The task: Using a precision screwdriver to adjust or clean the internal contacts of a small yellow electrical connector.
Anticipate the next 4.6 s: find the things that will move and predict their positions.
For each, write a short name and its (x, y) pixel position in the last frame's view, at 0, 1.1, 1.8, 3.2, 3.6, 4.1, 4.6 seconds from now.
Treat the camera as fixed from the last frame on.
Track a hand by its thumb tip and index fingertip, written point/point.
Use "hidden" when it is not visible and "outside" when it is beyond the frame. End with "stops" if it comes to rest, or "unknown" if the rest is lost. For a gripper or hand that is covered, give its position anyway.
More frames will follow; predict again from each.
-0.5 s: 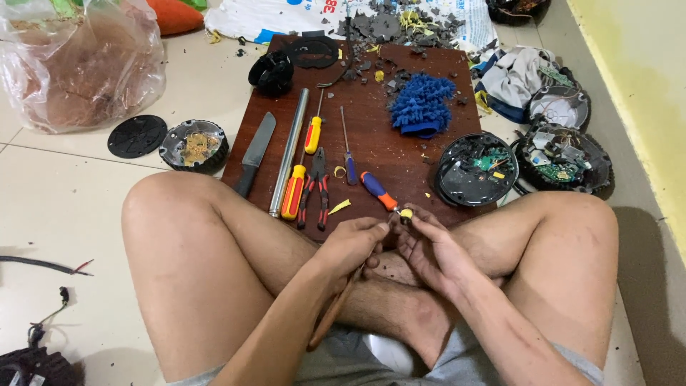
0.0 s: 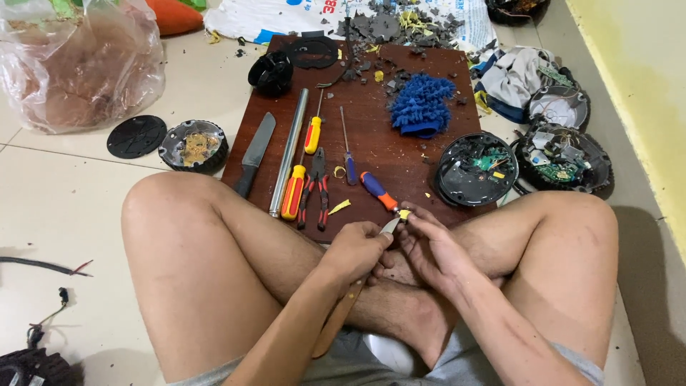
wooden-handled knife: (355, 288) (377, 233) (380, 229) hidden (351, 272) stops
strip of yellow tape: hidden hidden hidden (392, 215) (395, 216) (390, 227) (378, 215)
left hand: (392, 237)/(389, 241) (392, 225)/(394, 214) (395, 228)/(398, 215) (387, 220)/(388, 210) (390, 216)/(379, 218) (384, 220)/(382, 227) (372, 210)/(375, 215)
right hand: (409, 216)/(404, 204) (408, 208)/(408, 218) (412, 205)/(404, 215) (394, 225)/(399, 221) (399, 224)/(399, 212) (401, 234)/(393, 219) (403, 230)/(401, 221)

